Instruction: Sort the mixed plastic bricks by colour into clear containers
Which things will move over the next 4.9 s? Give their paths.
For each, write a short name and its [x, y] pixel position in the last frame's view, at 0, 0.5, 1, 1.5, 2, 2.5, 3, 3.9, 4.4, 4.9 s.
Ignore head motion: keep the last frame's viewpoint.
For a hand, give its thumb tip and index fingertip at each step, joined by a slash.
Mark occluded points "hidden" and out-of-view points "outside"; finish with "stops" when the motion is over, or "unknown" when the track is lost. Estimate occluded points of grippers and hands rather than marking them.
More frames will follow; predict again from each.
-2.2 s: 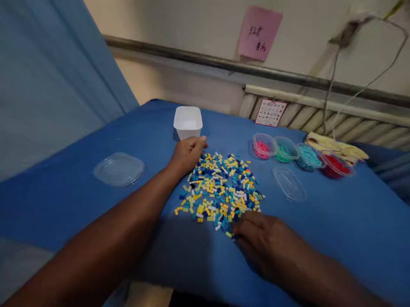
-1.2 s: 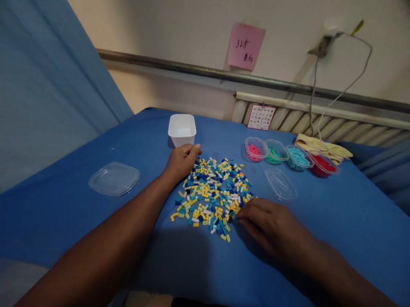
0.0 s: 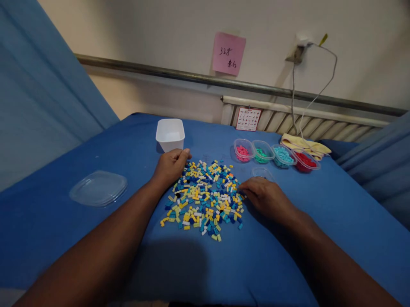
dark blue brick: hidden hidden hidden [231, 195] [261, 179] hidden hidden hidden hidden hidden
dark blue brick: hidden hidden hidden hidden hidden hidden hidden [227, 211] [260, 183] hidden
right hand: [245, 191]/[239, 191] [240, 192]/[232, 193] [235, 199]/[234, 202] [233, 197]/[235, 202] [266, 178]/[263, 175] [232, 208]/[229, 211] [238, 209]/[237, 213] [229, 213]/[230, 218] [262, 181]/[260, 178] [235, 223]/[230, 226]

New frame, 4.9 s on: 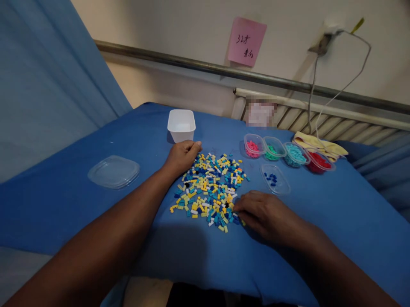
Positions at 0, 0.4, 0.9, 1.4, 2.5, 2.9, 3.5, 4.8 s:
dark blue brick: hidden hidden [245, 212] [274, 175] hidden hidden hidden hidden
dark blue brick: hidden hidden hidden hidden [237, 223] [234, 219] [271, 176] hidden
right hand: [241, 214]/[235, 216] [253, 219]/[250, 227] [251, 213]/[247, 215] [278, 176]/[274, 172] [240, 230]/[234, 226] [239, 224]/[234, 225] [275, 177]/[273, 172] [237, 189]/[231, 189]

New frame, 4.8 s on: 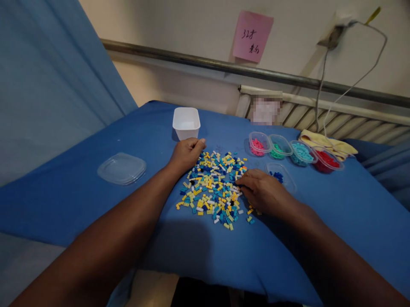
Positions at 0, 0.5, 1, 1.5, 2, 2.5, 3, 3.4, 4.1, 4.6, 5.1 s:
dark blue brick: hidden [241, 190] [249, 179] [273, 171] hidden hidden hidden hidden hidden hidden hidden
dark blue brick: hidden hidden hidden hidden hidden [236, 174] [247, 160] [276, 167] hidden hidden hidden
right hand: [241, 187]/[235, 187] [245, 192]/[242, 195] [254, 184]/[249, 182] [275, 169]/[272, 165] [248, 171]/[248, 173] [242, 173]/[239, 176] [250, 163]/[248, 165] [282, 167]/[278, 167] [239, 186]/[226, 185] [238, 186]/[232, 188] [265, 168]/[260, 166]

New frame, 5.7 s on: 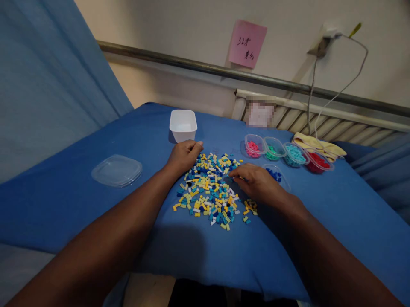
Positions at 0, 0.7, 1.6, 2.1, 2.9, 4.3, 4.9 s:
dark blue brick: hidden [229, 204] [274, 176] hidden hidden hidden hidden
right hand: [237, 179]/[230, 179] [240, 203]/[230, 205] [280, 177]/[278, 178] [218, 223]/[217, 230] [227, 218]/[230, 219] [212, 219]/[213, 224] [220, 216]/[222, 223]

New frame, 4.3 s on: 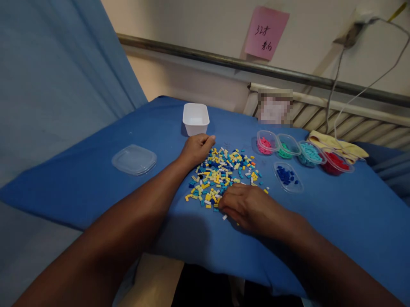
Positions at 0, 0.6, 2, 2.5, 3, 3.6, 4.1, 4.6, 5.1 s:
dark blue brick: hidden [224, 208] [288, 167] hidden hidden hidden hidden hidden hidden
right hand: [222, 210]/[222, 215] [230, 207]/[231, 214] [290, 168]/[286, 165] [262, 170]/[257, 167] [215, 203]/[215, 205] [255, 157]/[252, 155] [251, 163]/[249, 164] [270, 158]/[269, 163] [264, 156]/[258, 156]

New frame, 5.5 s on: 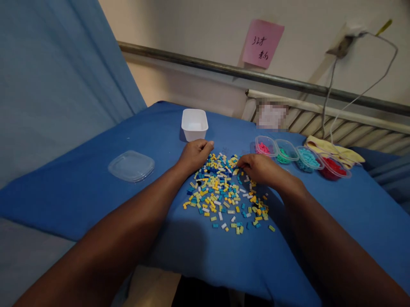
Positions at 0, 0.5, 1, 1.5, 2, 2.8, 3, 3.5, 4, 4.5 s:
dark blue brick: hidden hidden hidden hidden hidden hidden [237, 159] [240, 162] [275, 167] [289, 167]
right hand: [245, 168]/[235, 168] [250, 167]/[239, 163] [246, 171]/[240, 168] [244, 169]/[237, 166] [279, 166]/[269, 163] [242, 160]/[234, 158] [244, 163]/[236, 162] [245, 163]/[238, 162] [275, 171]/[273, 167] [289, 167]/[287, 165]

